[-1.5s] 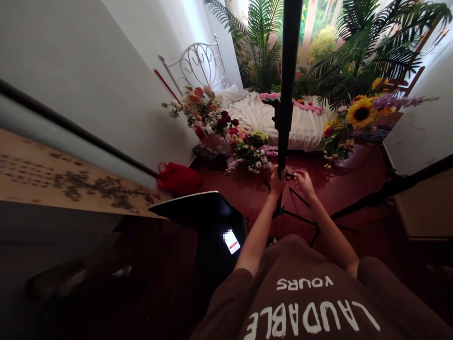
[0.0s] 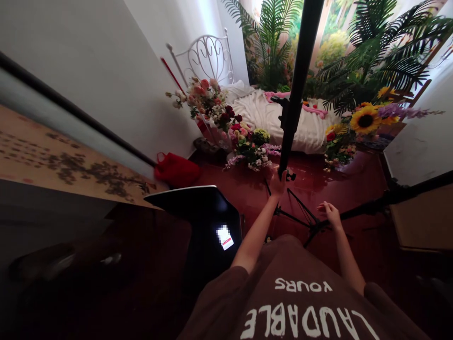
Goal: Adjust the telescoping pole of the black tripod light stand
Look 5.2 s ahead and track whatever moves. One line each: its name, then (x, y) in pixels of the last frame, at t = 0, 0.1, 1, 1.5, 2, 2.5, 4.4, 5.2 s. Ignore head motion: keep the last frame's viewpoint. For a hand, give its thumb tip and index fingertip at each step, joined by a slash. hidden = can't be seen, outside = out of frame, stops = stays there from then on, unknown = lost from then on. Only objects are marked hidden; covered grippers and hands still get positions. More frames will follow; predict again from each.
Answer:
black tripod light stand: (389, 198) (389, 198) (418, 188) (418, 190) (413, 191) (427, 186) (405, 189) (399, 195)
left hand: (284, 171)/(282, 167) (283, 181)/(279, 176) (386, 206)/(384, 196) (381, 205)/(381, 196) (380, 205)/(381, 196) (383, 207)/(382, 201) (382, 207)/(380, 202) (283, 197)/(281, 199)
right hand: (323, 200)/(321, 206) (343, 207)/(340, 212) (388, 213)/(382, 216) (385, 214)/(389, 216) (391, 206)/(390, 202) (428, 179)/(431, 176) (389, 208)/(384, 219) (359, 212)/(354, 206)

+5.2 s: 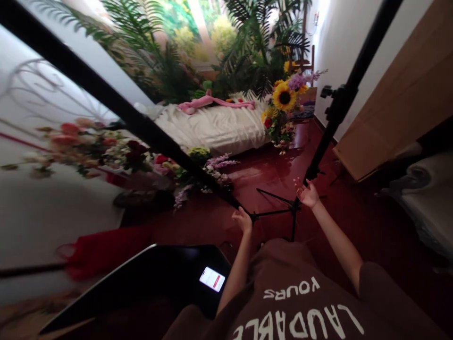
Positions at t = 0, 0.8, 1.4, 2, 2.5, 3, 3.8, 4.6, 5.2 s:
black tripod light stand: (180, 158) (185, 159) (186, 161) (174, 159) (179, 157) (191, 163) (190, 167) (193, 167) (194, 167)
left hand: (239, 206)/(239, 209) (215, 185)/(216, 184) stops
right hand: (305, 181)/(298, 179) (230, 182)/(239, 189) (227, 190)/(236, 187) (140, 154)/(101, 109) (189, 179)/(176, 163) (199, 190)/(187, 177) (228, 189)/(227, 182) (228, 188)/(233, 193) (226, 179)/(232, 187)

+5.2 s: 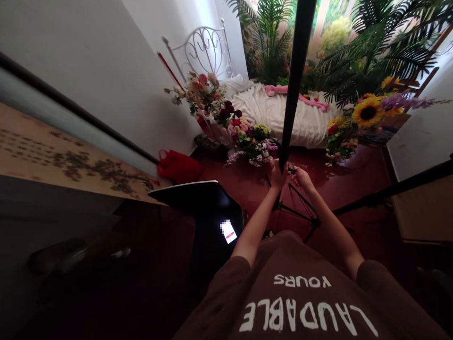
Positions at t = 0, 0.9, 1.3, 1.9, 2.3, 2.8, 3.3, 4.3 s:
black tripod light stand: (396, 190) (396, 190) (396, 190) (396, 190) (422, 179) (418, 181) (415, 182) (415, 180)
right hand: (294, 163)/(293, 172) (291, 168)/(292, 174) (293, 162)/(292, 175) (351, 199)/(347, 200) (393, 206)/(384, 206) (386, 206)/(384, 206) (400, 205)/(396, 204) (392, 180)/(413, 167)

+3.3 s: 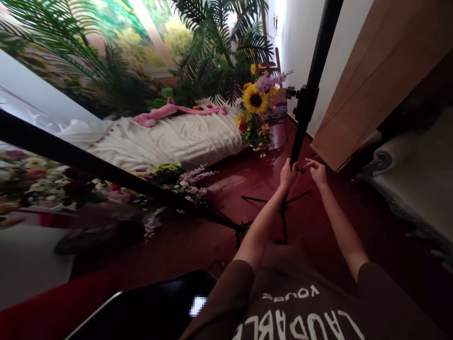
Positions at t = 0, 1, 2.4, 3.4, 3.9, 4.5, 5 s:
black tripod light stand: (142, 185) (142, 185) (142, 185) (142, 185) (146, 184) (148, 180) (151, 182)
left hand: (296, 163)/(295, 161) (297, 165)/(292, 156) (295, 166)/(292, 161) (221, 224)/(219, 222) (188, 206)/(190, 201) stops
right hand: (307, 163)/(304, 165) (288, 152)/(291, 134) (300, 166)/(303, 160) (297, 179)/(297, 182) (221, 199)/(221, 211) (204, 200)/(216, 203) (206, 209)/(216, 204)

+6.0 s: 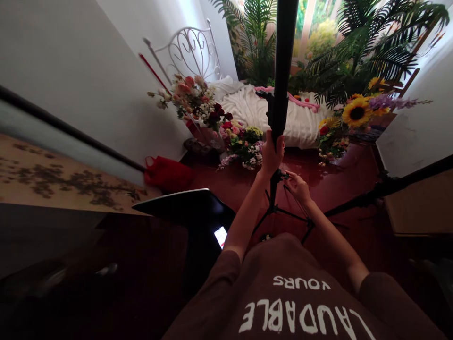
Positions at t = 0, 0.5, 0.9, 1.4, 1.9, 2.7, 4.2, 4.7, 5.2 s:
black tripod light stand: (382, 190) (382, 190) (382, 190) (382, 190) (382, 190) (389, 183) (395, 181) (400, 180) (395, 180)
left hand: (281, 136)/(280, 131) (281, 136)/(281, 132) (281, 145)/(278, 135) (281, 150)/(275, 139) (296, 189)/(299, 182) (378, 199)/(373, 192) (373, 198)/(373, 193) stops
right hand: (286, 181)/(285, 172) (284, 173)/(285, 180) (285, 169)/(287, 183) (287, 174)/(285, 183) (338, 218)/(332, 224) (380, 202)/(376, 206) (376, 190)/(379, 190) (423, 173)/(426, 168) (380, 209)/(380, 203)

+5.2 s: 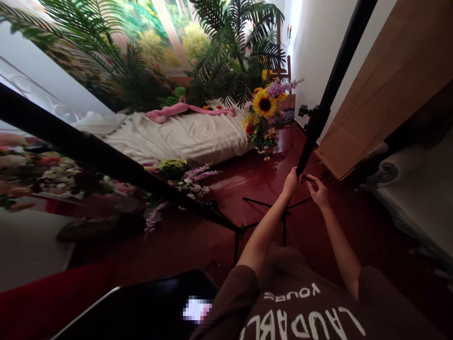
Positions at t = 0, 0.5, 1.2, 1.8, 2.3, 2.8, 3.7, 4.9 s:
black tripod light stand: (142, 179) (142, 179) (142, 179) (142, 179) (142, 179) (142, 179) (156, 181) (160, 182)
left hand: (303, 174)/(300, 169) (302, 174)/(300, 169) (303, 174)/(300, 169) (302, 174)/(299, 170) (300, 177)/(298, 171) (236, 219)/(238, 224) (191, 206)/(199, 203) (194, 204)/(197, 201)
right hand: (308, 181)/(306, 176) (309, 178)/(307, 177) (308, 174)/(310, 176) (307, 180)/(308, 177) (309, 178)/(308, 180) (293, 190)/(295, 193) (207, 211)/(216, 211) (211, 206)/(211, 207)

